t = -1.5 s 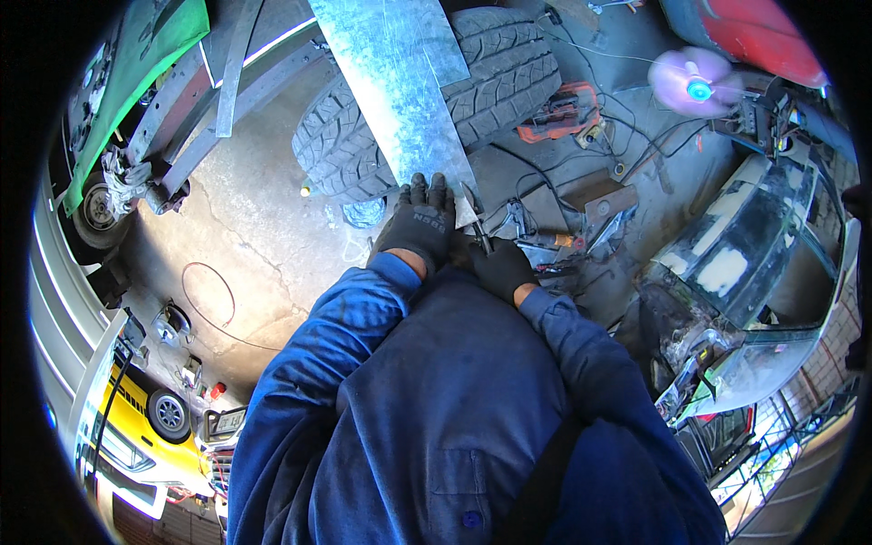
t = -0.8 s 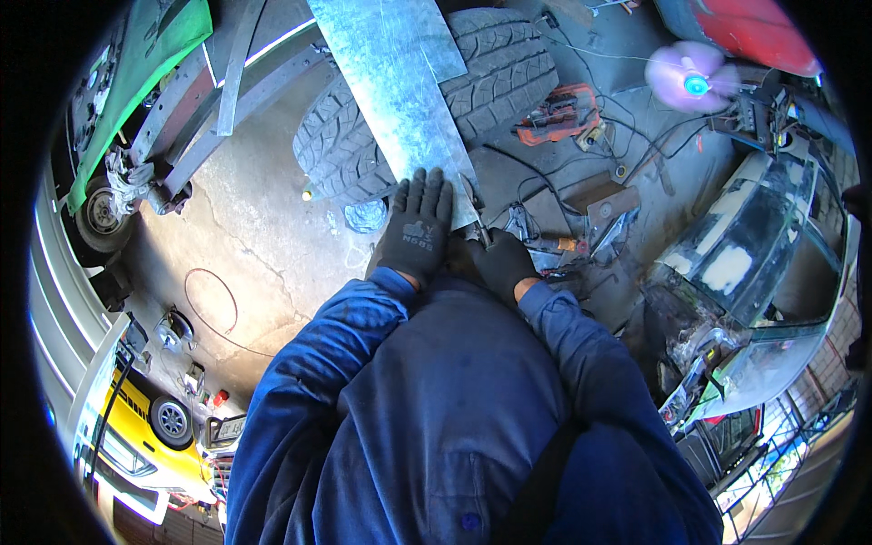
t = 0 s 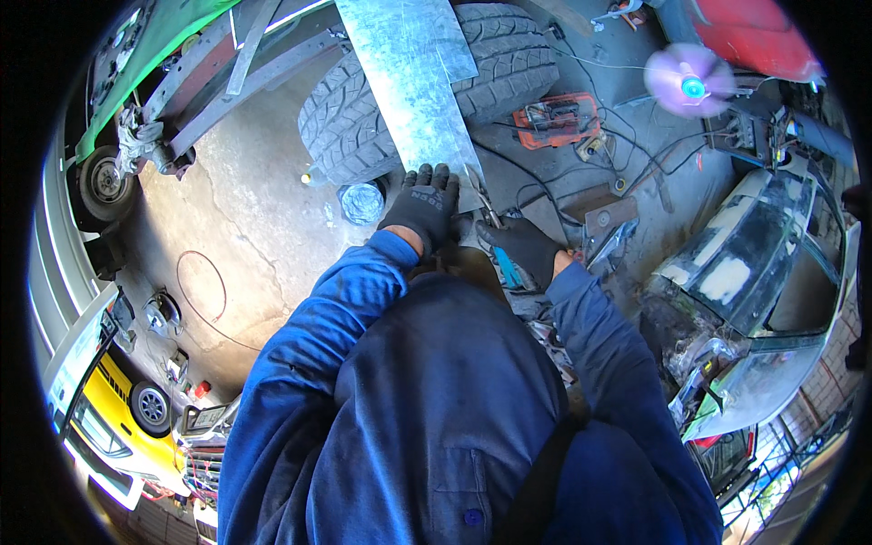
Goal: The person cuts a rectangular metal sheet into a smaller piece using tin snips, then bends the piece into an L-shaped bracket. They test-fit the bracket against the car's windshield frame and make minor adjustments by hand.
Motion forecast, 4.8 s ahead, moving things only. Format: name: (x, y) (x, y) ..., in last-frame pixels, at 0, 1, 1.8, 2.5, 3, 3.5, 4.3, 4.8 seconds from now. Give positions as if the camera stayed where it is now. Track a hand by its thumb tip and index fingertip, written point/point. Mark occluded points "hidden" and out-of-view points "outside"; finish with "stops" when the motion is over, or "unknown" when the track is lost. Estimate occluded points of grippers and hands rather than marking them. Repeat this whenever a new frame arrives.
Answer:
teal-handled tin snips: (493, 222) (485, 214) (481, 216) (491, 212) (501, 208) (496, 201) (489, 200) (487, 204)
left hand: (444, 215)/(451, 176) (448, 211)/(454, 189) (451, 231)/(453, 196) (434, 225)/(446, 182) (450, 213)/(461, 183) (460, 231)/(458, 184) (452, 202)/(451, 195) (448, 206)/(451, 193)
right hand: (476, 227)/(482, 245) (464, 228)/(476, 241) (465, 229)/(476, 237) (480, 229)/(488, 230) (482, 220)/(484, 231) (481, 216)/(491, 221) (470, 215)/(473, 223) (467, 220)/(480, 215)

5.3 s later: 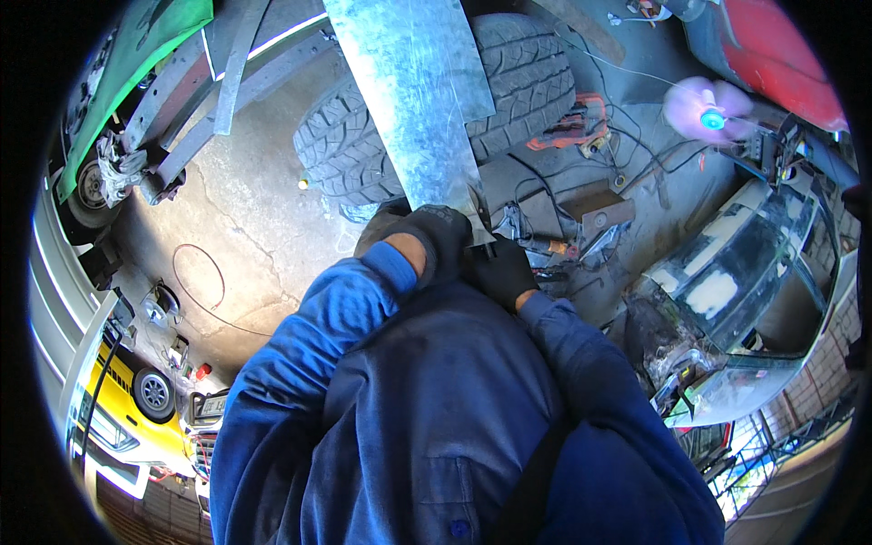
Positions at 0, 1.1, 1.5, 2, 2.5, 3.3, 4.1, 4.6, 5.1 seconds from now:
large galvanized metal sheet: (414, 90) (411, 84) (412, 63) (417, 87) stops
teal-handled tin snips: (486, 232) (481, 220) (477, 188) (488, 219) (488, 214) (483, 210) (479, 205) (487, 200) (490, 203)
left hand: (454, 255)/(457, 237) (453, 261)/(468, 240) (454, 245)/(471, 217) (459, 278)/(479, 245) (460, 273)/(476, 238) (455, 268)/(475, 244) (458, 260)/(479, 237) (463, 264)/(491, 242) (461, 261)/(490, 241)
right hand: (468, 253)/(478, 239) (465, 253)/(469, 238) (461, 222)/(467, 217) (470, 254)/(467, 240) (471, 243)/(469, 235) (459, 249)/(457, 232) (459, 250)/(463, 231) (466, 242)/(459, 225) (472, 244)/(472, 233)

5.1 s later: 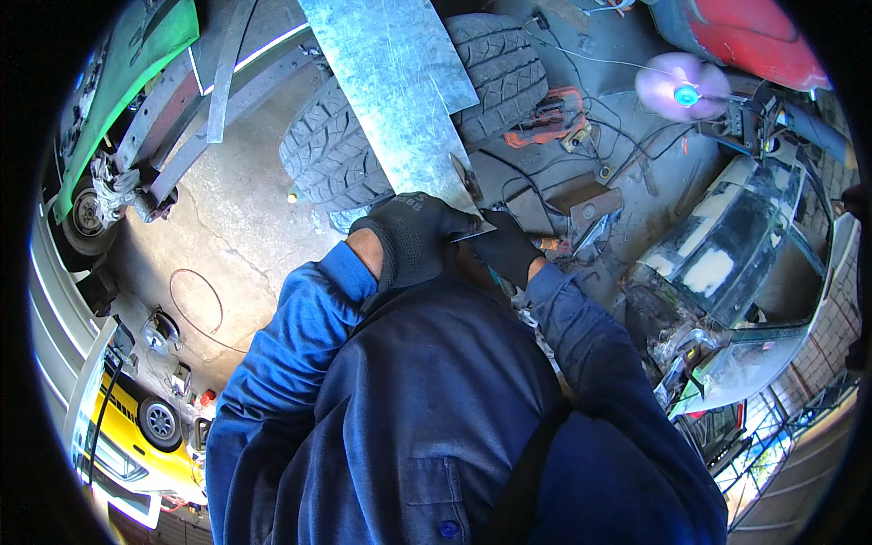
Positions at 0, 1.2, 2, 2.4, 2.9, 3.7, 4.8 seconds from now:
large galvanized metal sheet: (394, 84) (399, 103) (390, 97) (388, 99) (355, 121) (362, 130) (361, 136)
teal-handled tin snips: (473, 193) (555, 200) (553, 166) (541, 146) (496, 133) (464, 147) (458, 146)
left hand: (447, 247)/(474, 226) (437, 271)/(421, 245) (468, 182)/(443, 174) (446, 174)/(428, 165) (390, 210)/(393, 195) (410, 210)/(394, 196) (396, 210)/(405, 196)
right hand: (458, 234)/(458, 225) (551, 235)/(549, 196) (577, 202)/(552, 171) (568, 174)/(538, 153) (533, 152)/(520, 139) (489, 162)/(491, 150) (483, 163)/(477, 146)

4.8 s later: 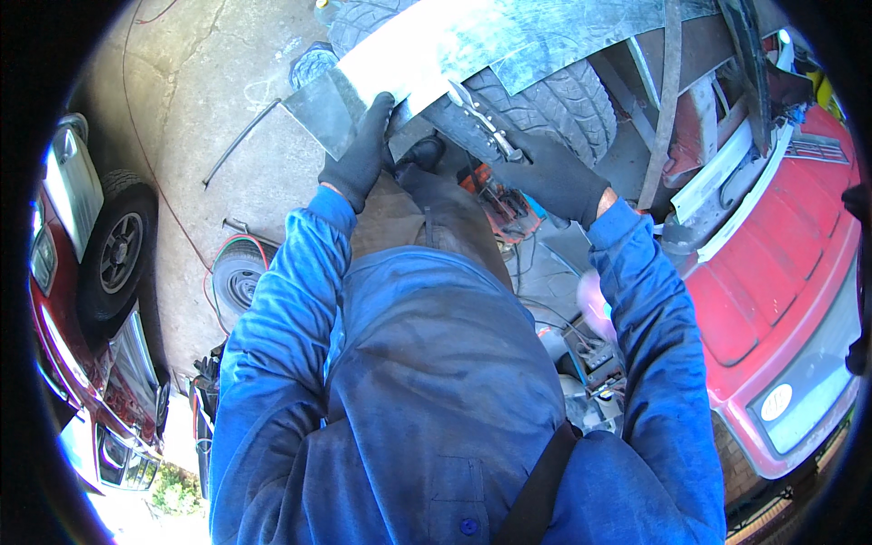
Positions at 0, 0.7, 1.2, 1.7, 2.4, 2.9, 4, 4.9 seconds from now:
large galvanized metal sheet: (463, 34) (467, 35) (464, 32) (469, 32) (565, 26) stops
teal-handled tin snips: (497, 138) (491, 135) (492, 128) (488, 128) (515, 178) (560, 67) (567, 87) (567, 87)
narrow metal strip: hidden hidden hidden (425, 110) (412, 147) (419, 142) (360, 264) (277, 368)
left hand: (385, 103)/(397, 108) (389, 99)/(402, 104) (392, 102)/(404, 104) (396, 102)/(421, 112) (415, 122)/(446, 149) (425, 160)/(446, 150) (337, 238)/(327, 217) (265, 361)/(275, 344)
right hand: (499, 170)/(500, 157) (491, 169)/(500, 163) (486, 161)/(497, 160) (493, 163)/(500, 158) (497, 210)/(510, 193) (497, 93)/(565, 64) (369, 304)/(382, 282) (284, 383)/(296, 379)

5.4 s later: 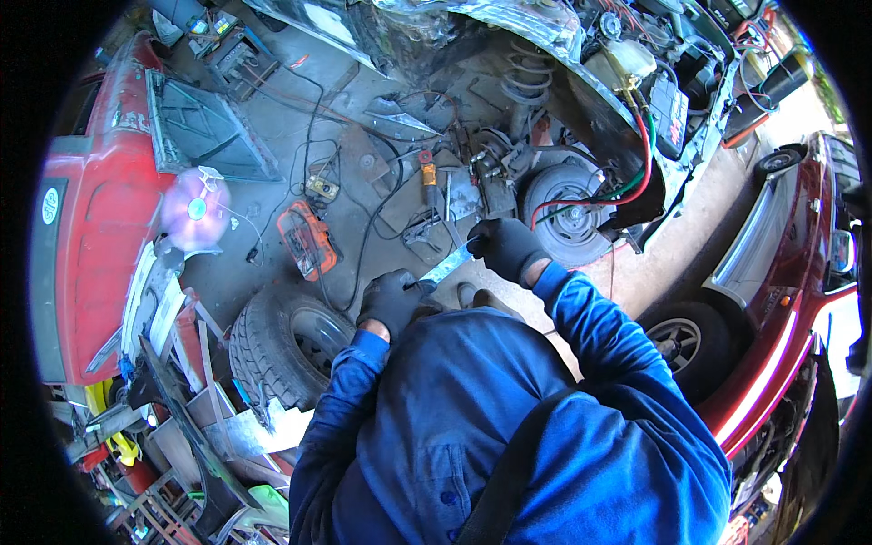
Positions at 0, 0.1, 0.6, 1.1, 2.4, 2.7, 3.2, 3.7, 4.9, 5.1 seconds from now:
narrow metal strip: (447, 266) (439, 262) (406, 256) (404, 168) outside stops
left hand: (428, 288)/(415, 290) (423, 283)/(407, 287) (383, 275)/(379, 281) (374, 173)/(373, 181) outside outside unknown
right hand: (473, 248)/(474, 244) (465, 245)/(467, 242) (428, 235)/(428, 236) (444, 159)/(446, 163) outside stops

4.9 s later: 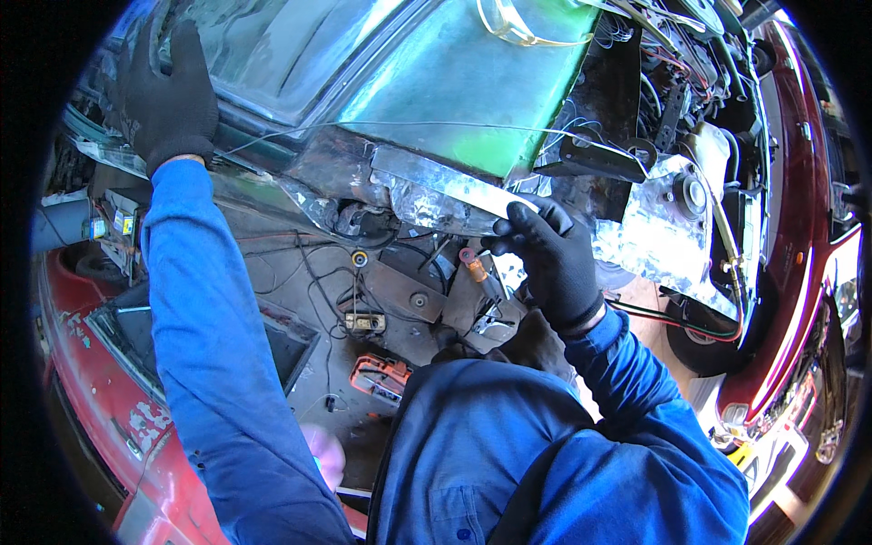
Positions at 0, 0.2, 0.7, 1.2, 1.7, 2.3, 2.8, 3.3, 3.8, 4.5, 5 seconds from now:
right hand: (520, 209)/(506, 208) (518, 211)/(506, 211) (519, 208)/(504, 205) (518, 207)/(504, 202) (518, 208)/(504, 203) (512, 201)/(504, 200) (524, 209)/(508, 194) (524, 202)/(508, 192) (509, 203)/(501, 202) stops

